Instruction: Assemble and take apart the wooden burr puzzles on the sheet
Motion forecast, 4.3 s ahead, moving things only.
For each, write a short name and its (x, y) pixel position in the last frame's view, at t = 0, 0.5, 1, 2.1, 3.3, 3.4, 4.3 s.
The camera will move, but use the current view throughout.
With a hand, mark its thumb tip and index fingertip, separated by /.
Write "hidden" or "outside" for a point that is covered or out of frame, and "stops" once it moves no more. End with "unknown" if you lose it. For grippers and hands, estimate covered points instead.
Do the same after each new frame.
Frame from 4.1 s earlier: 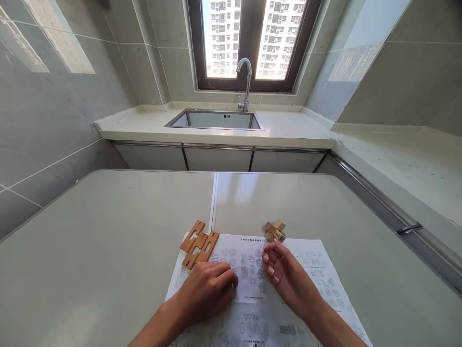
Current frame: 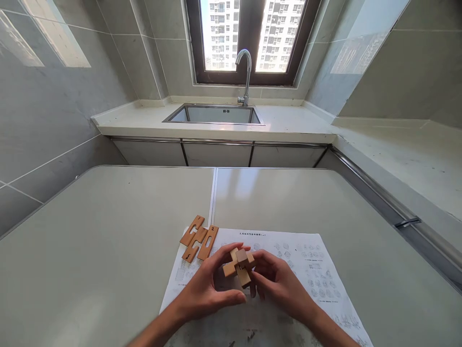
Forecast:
light wooden notched bar with thin neck: (239, 264) (238, 275) (245, 256) (236, 253) (231, 261) (228, 260) (206, 247)
light wooden C-notched bar: (241, 270) (242, 278) (235, 270) hidden (237, 267) (235, 268) (210, 262)
light wooden notched bar with number: (242, 261) (244, 273) (256, 253) (254, 265) (244, 263) (243, 266) (219, 254)
left hand: (246, 301)/(246, 246) (244, 299)/(248, 253) (239, 281)/(238, 252) (231, 261)/(228, 265) (245, 281)/(244, 249) (241, 275)/(244, 252) (185, 223)/(187, 219)
right hand: (245, 271)/(242, 267) (246, 277)/(240, 269) (257, 257)/(250, 256) (256, 257)/(251, 240) (247, 270)/(240, 256) (246, 273)/(237, 259) (251, 268)/(244, 267)

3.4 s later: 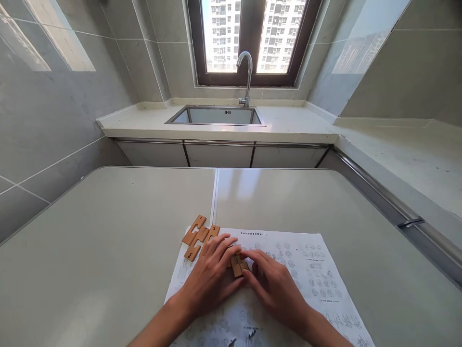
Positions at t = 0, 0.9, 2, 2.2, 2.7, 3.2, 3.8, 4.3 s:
light wooden notched bar with thin neck: (230, 259) (215, 247) stops
light wooden C-notched bar: (236, 267) (221, 262) stops
light wooden notched bar with number: (244, 265) (229, 254) stops
brown wooden slat with closed slot: (213, 232) (213, 232) (213, 232) (213, 232) (213, 232) (213, 232) (210, 234) (203, 242)
brown wooden notched slat: (196, 244) (196, 244) (196, 244) (196, 244) (196, 244) (196, 244) (201, 233) (200, 234)
brown wooden notched slat: (194, 229) (194, 229) (194, 229) (194, 229) (194, 229) (194, 229) (199, 221) (197, 222)
left hand: (243, 274)/(245, 251) (187, 222)/(189, 218) (182, 220)/(181, 219) (183, 220)/(182, 220) (183, 220)/(182, 220) (184, 220)/(183, 221) (203, 236)/(196, 228) (198, 238)/(187, 240)
right hand: (247, 272)/(238, 257) (252, 267)/(246, 265) (257, 252)/(252, 255) (257, 251)/(251, 255) (256, 251)/(251, 256) (255, 252)/(251, 257) (255, 254)/(250, 259) (256, 256)/(252, 259)

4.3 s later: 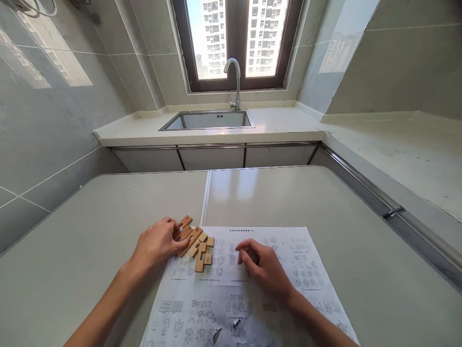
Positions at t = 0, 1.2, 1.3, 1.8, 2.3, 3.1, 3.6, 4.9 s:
brown wooden slat with closed slot: (191, 241) (181, 244) (188, 243) (255, 289) (241, 285) (241, 282) (238, 265) (244, 237)
brown wooden notched slat: (185, 233) (173, 237) (181, 235) (245, 275) (216, 258) (223, 253) (230, 247) (239, 253)
brown wooden notched slat: (184, 223) (174, 225) (182, 223) (247, 258) (237, 254) (237, 254) (237, 254) hidden
left hand: (188, 238)/(177, 241) (179, 243)/(166, 245) (185, 243)/(173, 242) (246, 290)/(237, 284) (216, 265)/(210, 264) (223, 259)/(220, 260) (228, 247)/(235, 253) (233, 258)/(239, 265)
right hand: (240, 252)/(237, 255) (240, 252)/(236, 255) (240, 251)/(237, 254) (263, 226)/(260, 229) (250, 237)/(248, 241) (238, 303)/(241, 277) (238, 271)/(248, 271) (250, 240)/(236, 233)

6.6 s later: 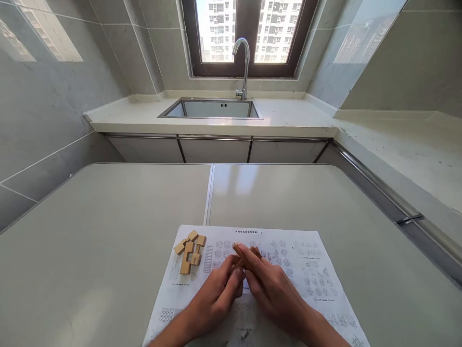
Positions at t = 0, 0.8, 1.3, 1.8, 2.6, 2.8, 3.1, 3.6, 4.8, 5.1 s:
brown wooden slat with closed slot: (243, 256) (241, 258) (240, 258) (226, 240) (227, 241) (227, 242) (228, 241) (229, 239) (234, 251) (244, 258)
brown wooden notched slat: (247, 258) (249, 258) (241, 254) (224, 245) (226, 249) (227, 249) (227, 248) (228, 245) (233, 260) (238, 263)
brown wooden notched slat: hidden hidden hidden (238, 263) (253, 247) (260, 243) (261, 245) (264, 246) (242, 246) (238, 255)
left hand: (245, 269)/(249, 278) (246, 271)/(246, 283) (236, 261)/(241, 271) (221, 243)/(232, 252) (225, 247)/(236, 250) (225, 247)/(236, 249) (224, 246)/(236, 249) (226, 246)/(238, 248) (231, 254)/(239, 266) (238, 262)/(247, 281)
right hand: (250, 274)/(237, 244) (251, 273)/(237, 248) (251, 275)/(245, 243) (250, 266)/(241, 255) (261, 246)/(257, 247) (266, 242)/(261, 240) (264, 245)/(256, 248) (268, 244)/(271, 253) (259, 252)/(245, 244) (254, 254)/(248, 256)

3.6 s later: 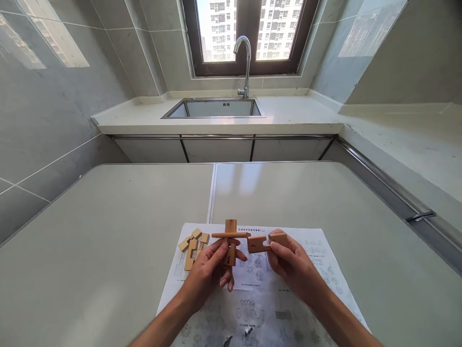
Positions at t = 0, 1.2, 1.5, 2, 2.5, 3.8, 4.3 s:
brown wooden slat with closed slot: (231, 235) (236, 247) (245, 254) (248, 251) (248, 257) (289, 222) (307, 225)
brown wooden notched slat: (230, 242) (235, 256) (240, 259) (241, 262) (241, 266) (288, 222) (304, 220)
brown wooden notched slat: (266, 243) (244, 243) (240, 251) (242, 250) (238, 257) (292, 222) (302, 224)
left hand: (229, 242)/(240, 245) (233, 250)/(241, 262) (240, 258)/(249, 277) (246, 273)/(251, 284) (243, 281)/(243, 294) (234, 248)/(236, 274) (236, 250)/(237, 275)
right hand: (270, 241)/(273, 250) (261, 249)/(247, 240) (256, 251)/(251, 253) (256, 251)/(251, 248) (254, 257)/(253, 257) (284, 227)/(283, 232) (301, 223)/(296, 227)

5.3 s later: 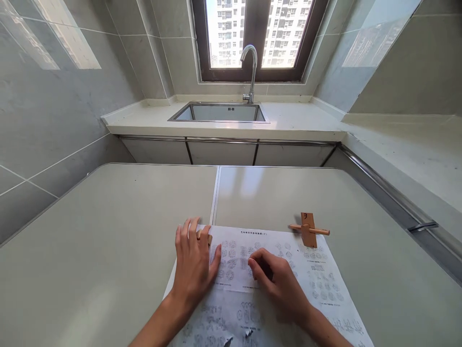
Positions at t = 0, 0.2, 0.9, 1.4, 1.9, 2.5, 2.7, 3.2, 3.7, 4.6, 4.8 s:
light wooden notched bar with thin neck: hidden hidden (236, 255) (234, 251) (226, 246) (236, 249) (242, 253) (241, 261) (241, 266) (243, 268) (243, 256)
light wooden notched bar with number: (209, 240) (210, 240) (249, 263) (251, 269) (250, 270) (257, 257) (257, 262) (249, 271) (248, 271) (253, 272) (260, 265)
left hand: (216, 244)/(212, 229) (213, 244)/(212, 228) (238, 281)/(245, 247) (230, 257)/(232, 250) (228, 244)/(230, 248) (232, 247)/(233, 245) (237, 252)/(238, 254) (244, 265)/(244, 264) (245, 275)/(243, 269) (244, 276)/(244, 270) (237, 263)/(236, 259)
right hand: (249, 261)/(253, 274) (248, 263)/(252, 275) (248, 271)/(246, 260) (253, 284)/(250, 264) (255, 286)/(251, 277) (259, 269)/(263, 246) (259, 272)/(257, 246) (253, 278)/(245, 255) (254, 281)/(248, 256) (256, 284)/(251, 260) (262, 274)/(263, 248)

